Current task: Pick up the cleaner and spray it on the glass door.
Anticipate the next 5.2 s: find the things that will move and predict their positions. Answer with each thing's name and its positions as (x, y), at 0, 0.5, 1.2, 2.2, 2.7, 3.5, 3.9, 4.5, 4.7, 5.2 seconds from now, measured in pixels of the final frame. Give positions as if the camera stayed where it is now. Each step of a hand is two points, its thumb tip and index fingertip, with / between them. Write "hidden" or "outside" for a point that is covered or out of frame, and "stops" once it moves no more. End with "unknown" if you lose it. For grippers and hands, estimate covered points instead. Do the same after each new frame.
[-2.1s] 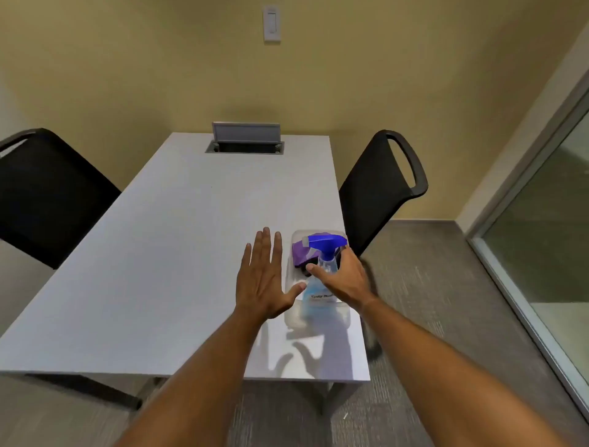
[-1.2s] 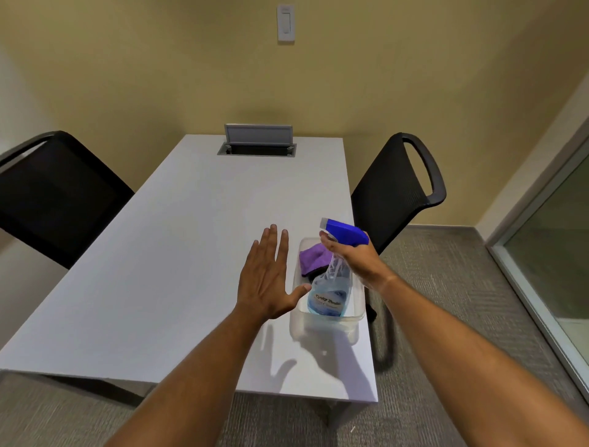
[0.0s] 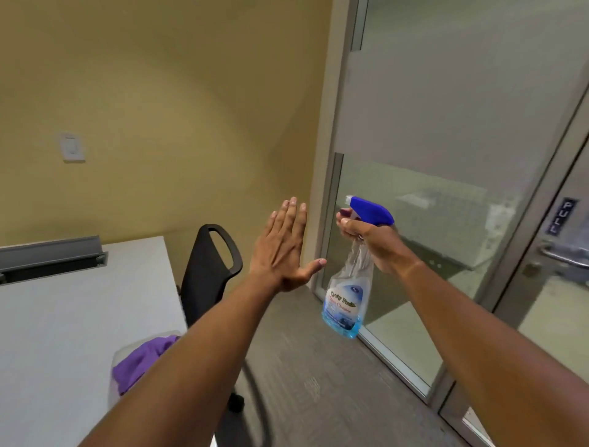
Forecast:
spray bottle with blue trigger head: (353, 277) (519, 263) outside outside outside outside outside outside outside outside
left hand: (332, 254)/(305, 200) (497, 229)/(476, 178) outside outside outside outside outside outside outside outside
right hand: (347, 224)/(346, 216) (514, 204)/(517, 198) outside outside outside outside outside outside outside outside

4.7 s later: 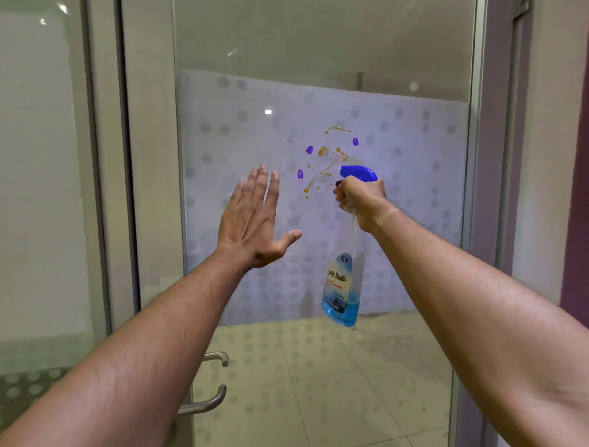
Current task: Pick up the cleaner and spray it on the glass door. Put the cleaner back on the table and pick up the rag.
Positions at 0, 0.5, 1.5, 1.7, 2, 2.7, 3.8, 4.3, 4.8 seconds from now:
spray bottle with blue trigger head: (345, 255) (314, 282) outside outside hidden hidden hidden hidden hidden
left hand: (299, 226)/(271, 169) (264, 254)/(232, 194) outside outside unknown
right hand: (337, 194)/(352, 181) (294, 214)/(303, 205) outside/(60, 292) outside unknown

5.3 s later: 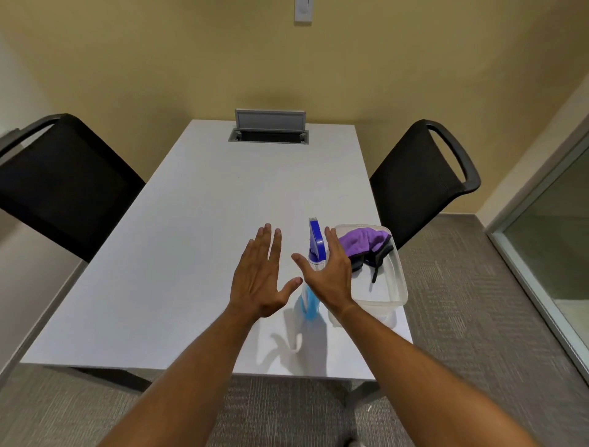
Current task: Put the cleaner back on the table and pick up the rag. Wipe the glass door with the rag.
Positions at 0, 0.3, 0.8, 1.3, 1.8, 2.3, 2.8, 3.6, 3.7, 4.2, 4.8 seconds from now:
purple rag with black trim: (364, 247) (364, 247) (364, 247) (364, 247) (364, 247) (364, 242) (373, 230) (539, 227) (581, 227) outside outside
left hand: (302, 276)/(278, 230) (315, 287)/(283, 242) (373, 336)/(332, 295) (405, 291)/(377, 245) (369, 253)/(353, 233) (348, 243)/(347, 240) (359, 225)/(352, 224) (518, 214)/(509, 199) (551, 214)/(543, 198) outside outside
right hand: (295, 256)/(326, 231) (314, 277)/(344, 241) (368, 290)/(387, 247) (394, 273)/(406, 234) (379, 240)/(378, 226) (379, 236)/(377, 234) (384, 223)/(385, 218) (585, 220)/(583, 210) outside outside unknown

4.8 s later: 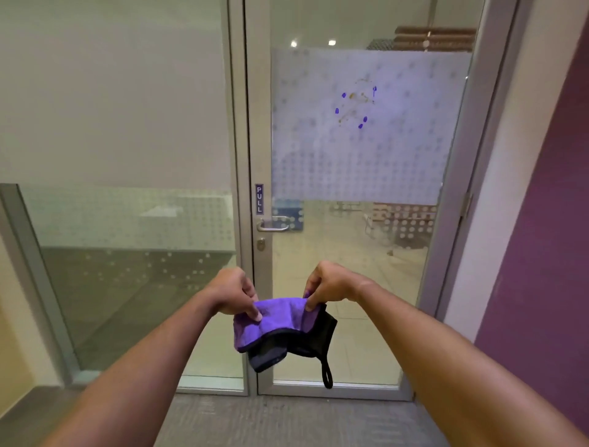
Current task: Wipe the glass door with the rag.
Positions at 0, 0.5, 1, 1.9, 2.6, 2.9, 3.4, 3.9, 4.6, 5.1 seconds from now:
purple rag with black trim: (283, 327) (328, 289) (318, 259) (327, 239) (337, 236) (339, 241) (330, 243) (345, 242) (349, 211) (355, 186)
left hand: (264, 319)/(257, 307) (322, 277)/(312, 267) (318, 245)/(318, 238) (321, 235)/(315, 231) (340, 222)/(330, 223) (335, 223)/(332, 222) (328, 218)/(325, 218) (331, 213)/(329, 211) (345, 197)/(337, 191) (358, 164)/(351, 160)
right hand: (313, 307)/(311, 298) (345, 273)/(343, 267) (317, 249)/(325, 251) (333, 224)/(335, 224) (339, 219)/(337, 219) (339, 222)/(337, 220) (333, 230)/(340, 229) (349, 215)/(347, 212) (365, 193)/(366, 188) (374, 159)/(376, 150)

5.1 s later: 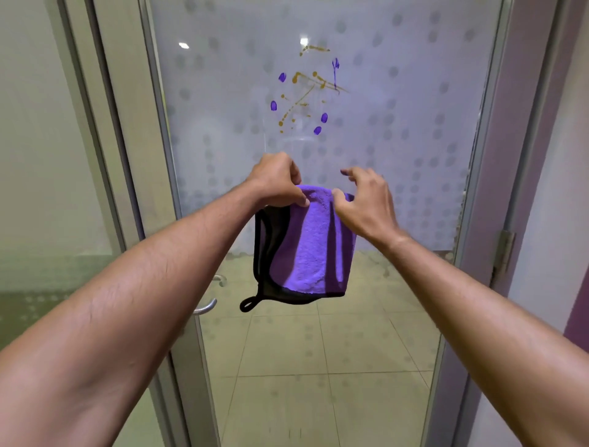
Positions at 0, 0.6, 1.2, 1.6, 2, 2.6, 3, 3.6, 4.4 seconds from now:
purple rag with black trim: (306, 244) (300, 150) (315, 91) (312, 89) (315, 89) (316, 88) (309, 89) (301, 91) (294, 89)
left hand: (308, 204)/(295, 195) (300, 110)/(296, 97) (279, 55)/(270, 14) (250, 86)/(234, 44) (250, 85)/(233, 42) (240, 89)/(219, 47) (229, 89)/(207, 49) stops
right hand: (339, 192)/(342, 173) (285, 164)/(313, 132) (292, 92)/(315, 63) (269, 73)/(308, 44) (286, 79)/(296, 40) (287, 70)/(292, 41) (253, 82)/(284, 43) (266, 86)/(261, 59) (259, 83)/(254, 58)

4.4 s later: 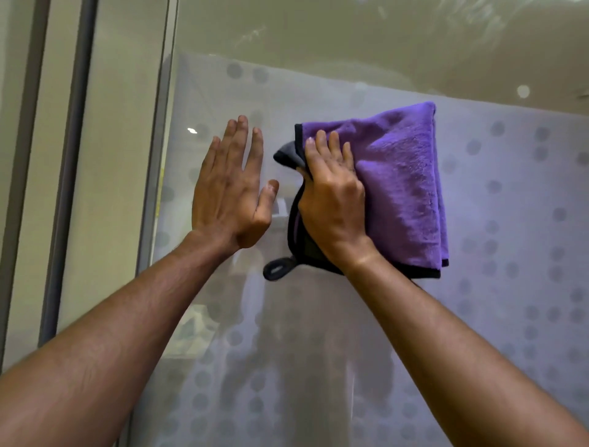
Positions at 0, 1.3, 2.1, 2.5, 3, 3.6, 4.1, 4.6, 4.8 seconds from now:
purple rag with black trim: (370, 192) (398, 192) (405, 199) (399, 199) (401, 209) (410, 182) (441, 204) (444, 233) (452, 270)
right hand: (317, 177)/(315, 143) (350, 145)/(376, 120) (364, 173)/(403, 140) (353, 176)/(386, 146) (376, 211)/(371, 175) (388, 168)/(385, 138) (420, 180)/(429, 146) (420, 230)/(429, 190) (427, 254)/(426, 226)

